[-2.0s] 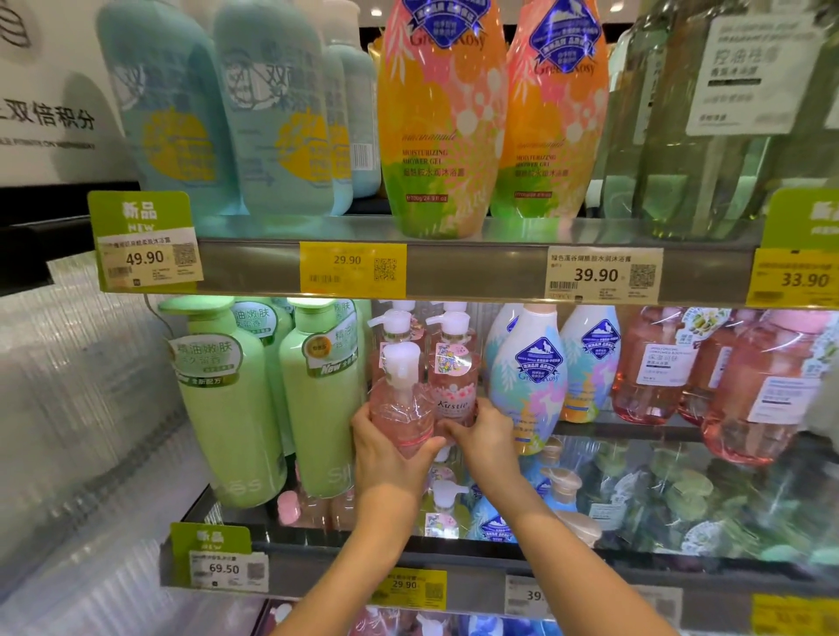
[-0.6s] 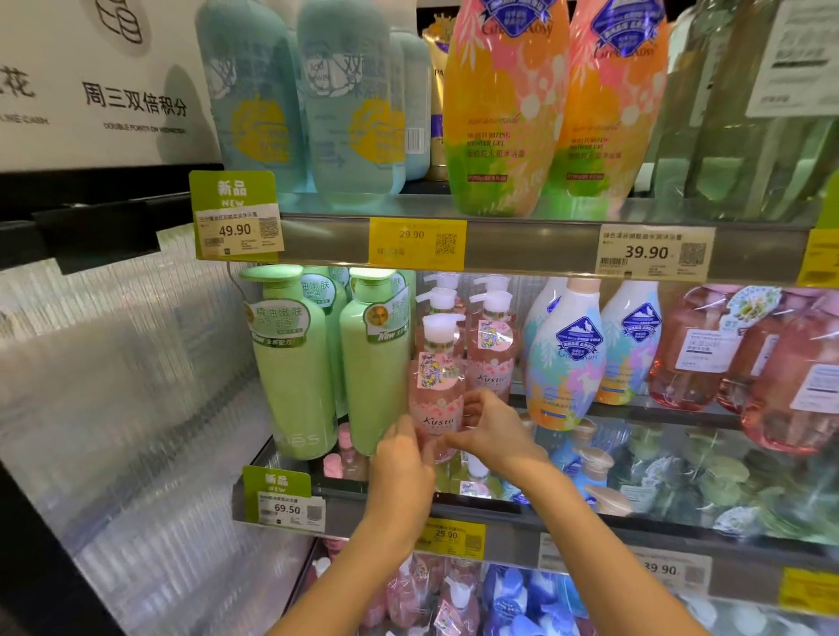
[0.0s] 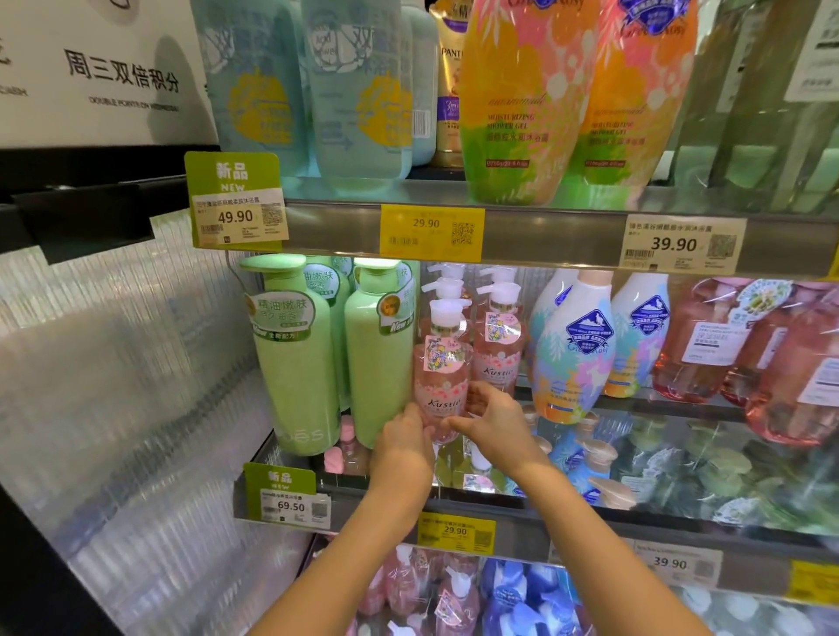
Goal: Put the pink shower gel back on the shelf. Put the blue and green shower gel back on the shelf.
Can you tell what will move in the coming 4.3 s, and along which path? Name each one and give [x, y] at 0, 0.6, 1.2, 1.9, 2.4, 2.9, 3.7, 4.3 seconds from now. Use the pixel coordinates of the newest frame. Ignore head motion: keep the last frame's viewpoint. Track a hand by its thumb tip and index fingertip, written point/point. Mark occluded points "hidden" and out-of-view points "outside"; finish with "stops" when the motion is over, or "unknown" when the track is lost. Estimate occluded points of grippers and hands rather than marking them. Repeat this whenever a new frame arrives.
left hand: [425, 422]/[422, 424] [575, 462]/[562, 460] unknown
right hand: [443, 422]/[455, 389] [663, 496]/[652, 495] unknown

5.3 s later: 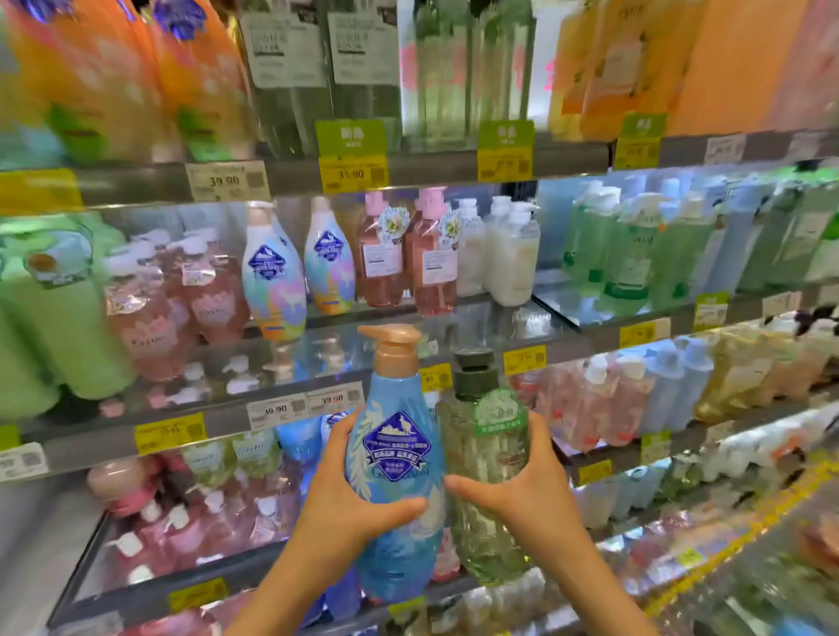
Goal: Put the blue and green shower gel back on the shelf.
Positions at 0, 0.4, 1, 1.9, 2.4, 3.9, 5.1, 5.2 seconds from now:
blue shower gel bottle with gold pump: [396, 479] [419, 464] [437, 440] [428, 432] [426, 431] [432, 426] [301, 454] [300, 448]
clear green bottle with dark green pump: [488, 472] [482, 453] [484, 430] [485, 427] [501, 408] stops
left hand: [426, 517]/[386, 428] [440, 503]/[406, 440] [458, 468]/[432, 422] [440, 470]/[421, 428] [438, 470]/[423, 430] [444, 461]/[423, 420] [314, 495]/[279, 457] [313, 488]/[275, 451]
right hand: [432, 493]/[496, 399] [443, 483]/[482, 423] [460, 453]/[491, 409] [467, 453]/[498, 422] [484, 430]/[510, 406] [475, 434]/[493, 414] [307, 487]/[324, 472] [306, 481]/[323, 472]

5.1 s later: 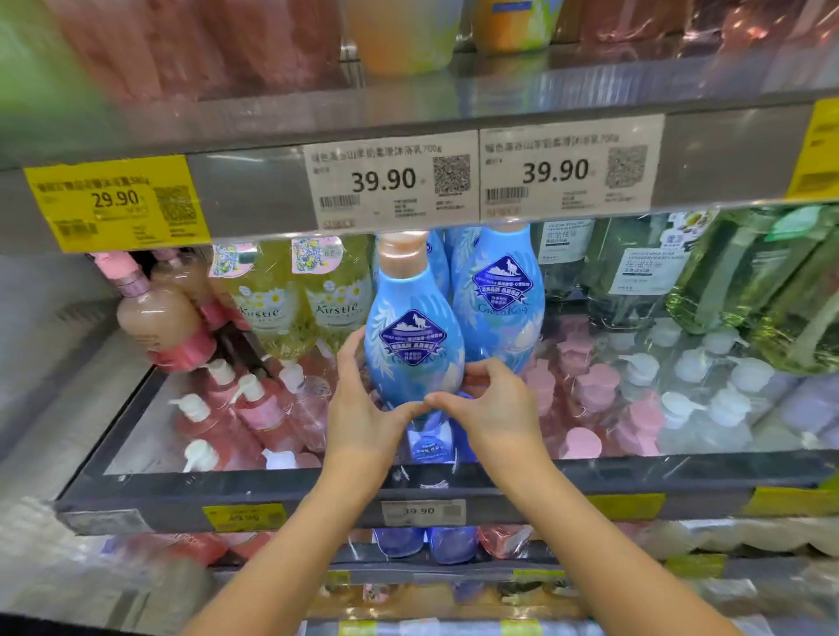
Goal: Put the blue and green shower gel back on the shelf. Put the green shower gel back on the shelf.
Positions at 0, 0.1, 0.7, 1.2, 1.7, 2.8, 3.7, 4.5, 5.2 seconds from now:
blue shower gel bottle with gold pump: [413, 334] [411, 325] [409, 301] [397, 316] stops
left hand: [435, 407]/[380, 330] [433, 395]/[373, 320] [422, 357]/[356, 292] [430, 379]/[429, 395] unknown
right hand: [423, 392]/[452, 371] [422, 382]/[449, 371] [420, 349]/[459, 375] [583, 389]/[572, 392] unknown

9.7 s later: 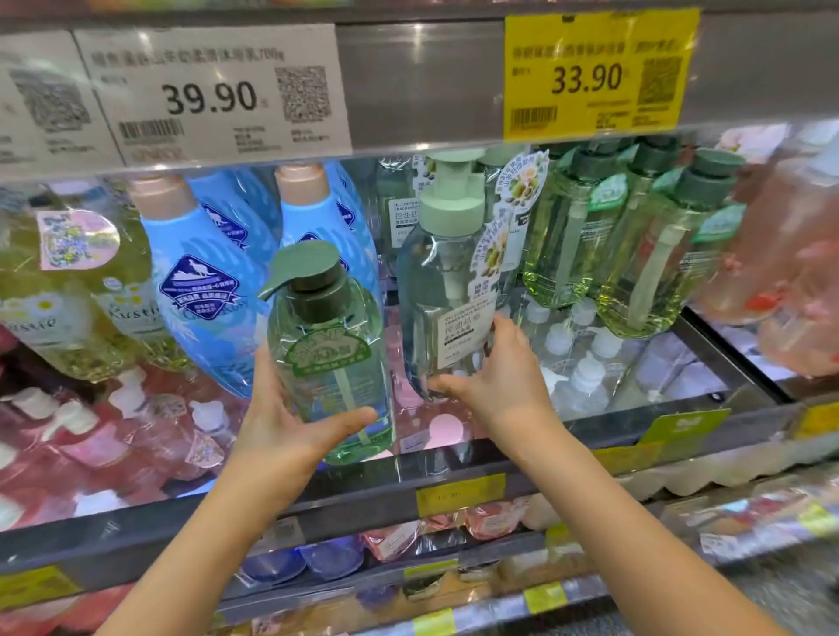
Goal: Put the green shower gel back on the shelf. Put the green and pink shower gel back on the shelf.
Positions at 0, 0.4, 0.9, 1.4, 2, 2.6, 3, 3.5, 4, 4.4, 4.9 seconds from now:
clear green bottle with dark green pump: [330, 361] [332, 351] [320, 353] [305, 351] [298, 357] [535, 298] [666, 266] [670, 240] [676, 250] stops
dark green bottle with pale green foam pump: [452, 288] [436, 266] [424, 250] [418, 235] [416, 221] [423, 245] stops
left hand: [373, 419]/[316, 331] [374, 410]/[316, 324] [369, 411]/[325, 335] [375, 413]/[322, 332] [377, 418]/[322, 327] [537, 388]/[459, 306] [633, 348]/[576, 269] [614, 311]/[557, 236] [602, 338]/[556, 319] outside unknown
right hand: [423, 379]/[471, 315] [414, 342]/[457, 298] [400, 315]/[452, 284] [392, 302]/[455, 285] [392, 288]/[448, 279] [497, 395]/[517, 375] [612, 340]/[626, 321] [610, 305]/[638, 319] [663, 328]/[653, 333] outside unknown

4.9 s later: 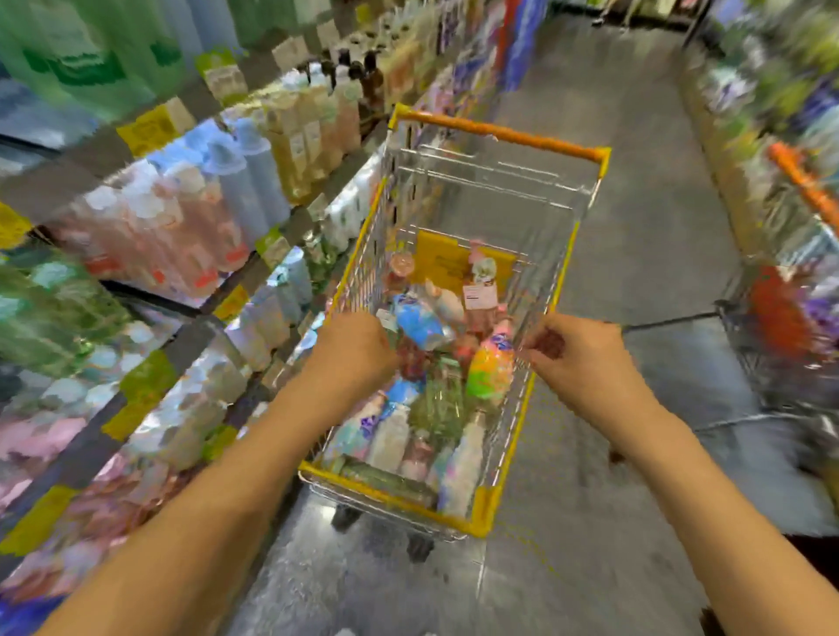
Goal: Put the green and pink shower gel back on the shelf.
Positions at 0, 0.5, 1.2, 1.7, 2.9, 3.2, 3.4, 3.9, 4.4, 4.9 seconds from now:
clear green bottle with dark green pump: [442, 396] [442, 396] [449, 393] [445, 402] [142, 132] hidden hidden hidden hidden hidden
pink, orange and green pump bottle: [492, 367] [492, 367] [491, 356] [472, 354] [247, 33] hidden hidden hidden hidden hidden
left hand: [385, 349]/[370, 363] [407, 323]/[399, 330] [455, 371]/[443, 377] [462, 384]/[445, 397] [168, 148]/[143, 103] unknown
right hand: [522, 352]/[523, 346] [483, 351]/[481, 348] [482, 364]/[500, 369] [455, 356]/[489, 367] [209, 95]/[257, 72] unknown

